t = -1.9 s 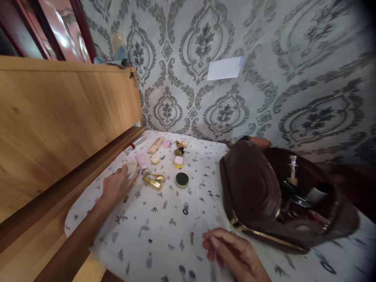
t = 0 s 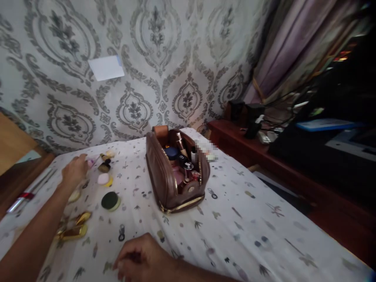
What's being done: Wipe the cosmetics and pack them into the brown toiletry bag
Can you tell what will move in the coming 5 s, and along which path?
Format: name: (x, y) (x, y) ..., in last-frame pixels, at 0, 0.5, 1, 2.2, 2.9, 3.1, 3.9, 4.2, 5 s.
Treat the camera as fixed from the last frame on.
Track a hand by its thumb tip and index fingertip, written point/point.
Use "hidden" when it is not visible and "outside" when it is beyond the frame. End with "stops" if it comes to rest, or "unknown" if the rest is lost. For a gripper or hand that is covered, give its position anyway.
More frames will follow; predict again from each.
white wipe: hidden hidden outside (117, 232) hidden hidden hidden (96, 261) (96, 239)
cream tube with white cap: (31, 238) (31, 238) (7, 247) (117, 272) (106, 229) (107, 226) (101, 227) stops
pink tube with silver cap: (48, 212) (48, 212) (48, 212) (48, 212) (48, 212) (48, 212) (56, 202) (116, 215) (121, 246)
left hand: (88, 159)/(88, 157) outside outside (112, 229)/(116, 241) (99, 242)/(100, 238) (96, 242)/(94, 239) (41, 222)/(35, 220) (106, 258)/(97, 255) (100, 213)/(104, 221)
right hand: (108, 272)/(115, 275) (103, 272)/(112, 280) (99, 275)/(110, 279) (112, 268)/(116, 267) (119, 241)/(120, 223) (117, 246)/(116, 230) (116, 247)/(113, 245) (116, 248)/(111, 231) (113, 258)/(111, 243)

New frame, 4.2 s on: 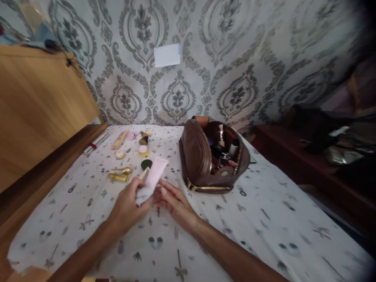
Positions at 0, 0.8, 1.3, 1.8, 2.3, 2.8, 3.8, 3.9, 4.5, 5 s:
white wipe: (143, 194) (146, 181) (147, 205) (162, 231) (207, 172) (209, 164) (210, 164) (210, 164) (208, 165) (197, 163)
pink tube with silver cap: (154, 175) (158, 195) (164, 187) (169, 187) (288, 157) (266, 139) (222, 156) (222, 156) stops
left hand: (149, 196)/(143, 191) (152, 165)/(150, 172) (153, 189)/(155, 185) (162, 192)/(159, 181) (213, 173)/(216, 161) (210, 166)/(213, 157) (211, 164)/(216, 154) (211, 165)/(215, 154) (208, 166)/(213, 155) (197, 165)/(204, 153)
right hand: (161, 189)/(154, 181) (161, 192)/(154, 188) (163, 192)/(163, 177) (168, 212)/(163, 197) (297, 183)/(275, 175) (279, 134)/(282, 129) (225, 155)/(223, 152) (225, 156)/(224, 152) (231, 159)/(226, 153) (233, 150)/(222, 149)

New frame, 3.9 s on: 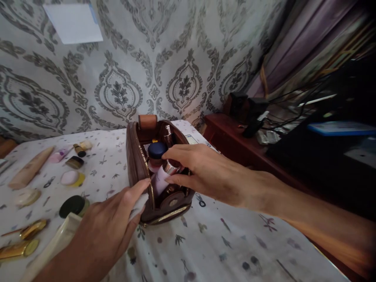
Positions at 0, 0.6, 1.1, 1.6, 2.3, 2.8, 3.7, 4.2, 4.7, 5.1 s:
white wipe: (140, 205) (138, 206) (120, 210) outside hidden hidden (56, 269) (63, 254) (68, 243) (65, 241)
jar with dark green lid: (73, 207) (73, 207) (73, 207) (73, 207) (72, 206) (57, 211) (77, 254) (73, 249) (75, 252) (72, 258)
left hand: (141, 207)/(150, 182) (139, 208)/(147, 182) (119, 213)/(132, 185) outside (55, 223)/(77, 194) (47, 229)/(55, 197) (50, 265)/(79, 236) unknown
right hand: (166, 177)/(165, 169) (176, 177)/(169, 169) (174, 166)/(163, 165) (173, 190)/(160, 185) (62, 266)/(57, 270) (65, 254)/(74, 227) outside/(77, 246) outside/(80, 240) outside/(70, 250) outside/(66, 250)

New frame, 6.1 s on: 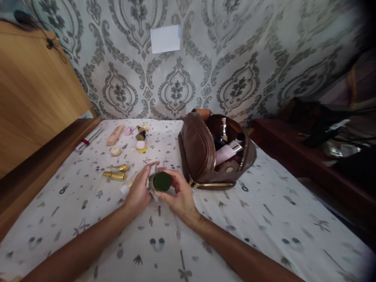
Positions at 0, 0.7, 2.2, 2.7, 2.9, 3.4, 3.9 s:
white wipe: (151, 179) (142, 171) (154, 191) (155, 178) (155, 178) (153, 176) (151, 174)
left hand: (151, 164)/(158, 162) (138, 161)/(143, 156) (156, 175)/(158, 169) (166, 182)/(163, 169) (166, 183)/(163, 170) (163, 180)/(159, 173) (163, 178)/(160, 171)
right hand: (154, 192)/(161, 172) (153, 191)/(161, 179) (157, 190)/(166, 167) (159, 192)/(163, 169) (159, 192)/(162, 170) (167, 194)/(171, 167) (251, 155)/(245, 143)

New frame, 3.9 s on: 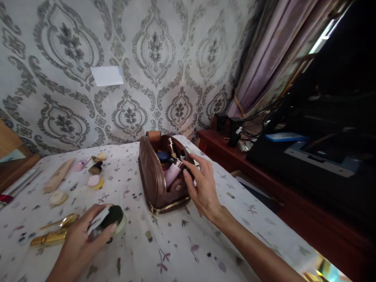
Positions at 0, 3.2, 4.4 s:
white wipe: (98, 220) (167, 176) (172, 169)
pink tube with silver cap: (174, 172) (178, 190) (178, 185)
jar with dark green lid: (114, 219) (170, 166) hidden
left hand: (113, 219)/(112, 210) (158, 170)/(155, 176) (165, 169)/(162, 169)
right hand: (186, 171)/(180, 161) (182, 193)/(178, 181) (188, 194)/(186, 176)

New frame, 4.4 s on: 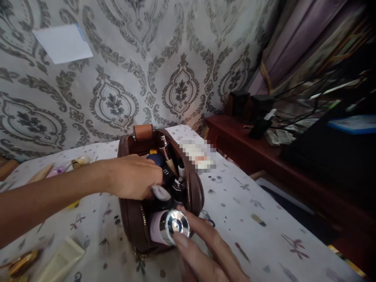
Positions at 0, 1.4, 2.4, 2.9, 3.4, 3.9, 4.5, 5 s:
white wipe: (160, 193) (161, 185) (169, 195) outside outside (59, 199) outside outside
pink tube with silver cap: (167, 227) (167, 207) (157, 206) stops
yellow and pink jar: (73, 204) (73, 204) (73, 204) (73, 204) (73, 204) (84, 217) (100, 235) (102, 256)
left hand: (148, 193)/(142, 196) (150, 187)/(146, 193) (156, 198)/(170, 199) outside/(27, 228) outside/(11, 219) (64, 205)/(66, 190) outside/(53, 268) outside
right hand: (185, 249)/(176, 233) (191, 225)/(181, 198) (193, 205)/(187, 212) (172, 201)/(162, 184) (169, 197)/(158, 182) unknown

